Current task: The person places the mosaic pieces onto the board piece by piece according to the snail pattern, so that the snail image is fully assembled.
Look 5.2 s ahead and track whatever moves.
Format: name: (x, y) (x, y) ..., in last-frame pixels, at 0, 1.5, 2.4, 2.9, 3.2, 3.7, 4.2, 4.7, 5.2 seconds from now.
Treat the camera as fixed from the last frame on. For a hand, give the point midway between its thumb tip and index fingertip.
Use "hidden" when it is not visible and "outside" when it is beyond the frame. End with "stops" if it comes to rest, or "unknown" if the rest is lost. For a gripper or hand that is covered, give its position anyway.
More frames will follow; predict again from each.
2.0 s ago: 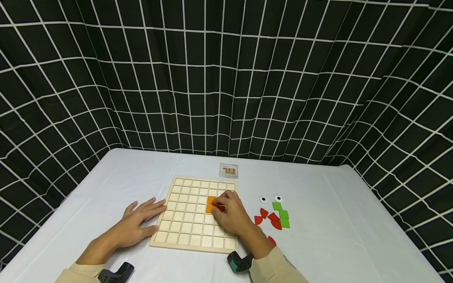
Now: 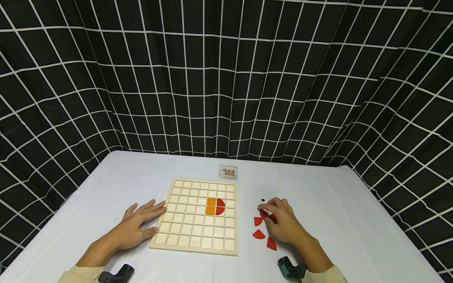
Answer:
red quarter-circle tile: (263, 214) (262, 212) (245, 199) (222, 195) (212, 196) (203, 196) (201, 200) stops
right hand: (266, 213) (265, 213) (248, 201) (225, 196) (215, 197) (206, 196) (204, 200) stops

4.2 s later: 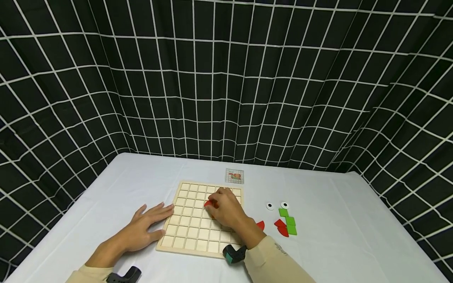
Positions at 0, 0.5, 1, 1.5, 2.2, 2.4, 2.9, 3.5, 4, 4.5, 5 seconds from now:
red quarter-circle tile: (266, 240) (266, 240) (266, 240) (266, 240) (266, 240) (266, 240) (266, 240) (264, 238) (264, 237) (262, 232) (244, 221)
right hand: (211, 203) (210, 204) (210, 204) (220, 195) (256, 197) (263, 204) (270, 228) (267, 240) (266, 239) (264, 234) (247, 225)

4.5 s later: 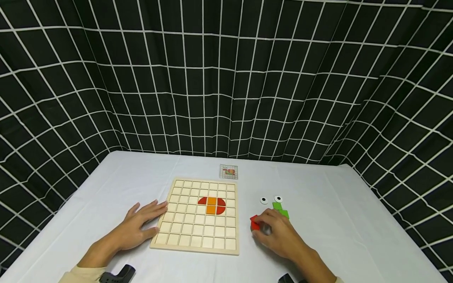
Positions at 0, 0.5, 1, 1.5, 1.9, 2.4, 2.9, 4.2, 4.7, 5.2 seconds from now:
red quarter-circle tile: (256, 226) (238, 217) (219, 211) (205, 206) (203, 206) stops
right hand: (258, 228) (241, 220) (222, 214) (208, 208) (205, 208) (204, 210) (203, 210) (262, 190) (285, 200) (291, 214)

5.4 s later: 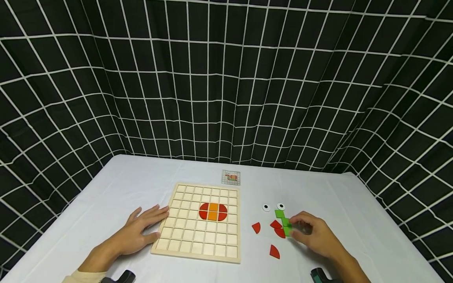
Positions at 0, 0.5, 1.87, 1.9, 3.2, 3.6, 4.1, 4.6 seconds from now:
green square tile: (288, 231) (288, 232) (291, 226) (291, 225) (241, 209) (222, 210) (212, 217) (212, 223)
right hand: (294, 229) (291, 234) (293, 227) (292, 226) (241, 211) (223, 213) (213, 220) (212, 225)

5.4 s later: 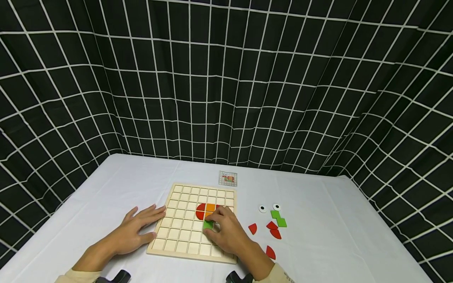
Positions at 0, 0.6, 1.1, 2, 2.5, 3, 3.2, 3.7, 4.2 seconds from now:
red quarter-circle tile: (270, 252) (270, 252) (270, 252) (270, 252) (270, 249) (267, 243) (267, 242) (266, 235) (250, 223)
right hand: (208, 227) (210, 226) (229, 220) (270, 238) (270, 249) (267, 244) (267, 245) (267, 237) (249, 224)

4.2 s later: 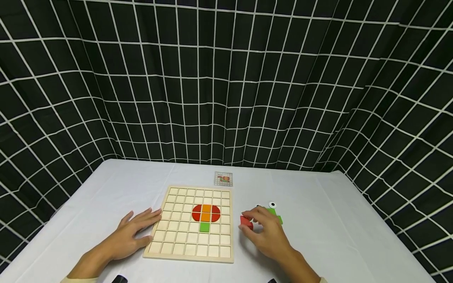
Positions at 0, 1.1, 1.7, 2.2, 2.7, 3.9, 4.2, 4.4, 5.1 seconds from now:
red quarter-circle tile: (245, 221) (216, 226) stops
green square tile: (279, 220) (279, 220) (279, 220) (279, 220) (279, 220) (279, 220) (277, 220) (278, 221) (264, 207)
right hand: (244, 223) (216, 226) (214, 228) (215, 228) (232, 215) (283, 220) (282, 222) (284, 223) (270, 212)

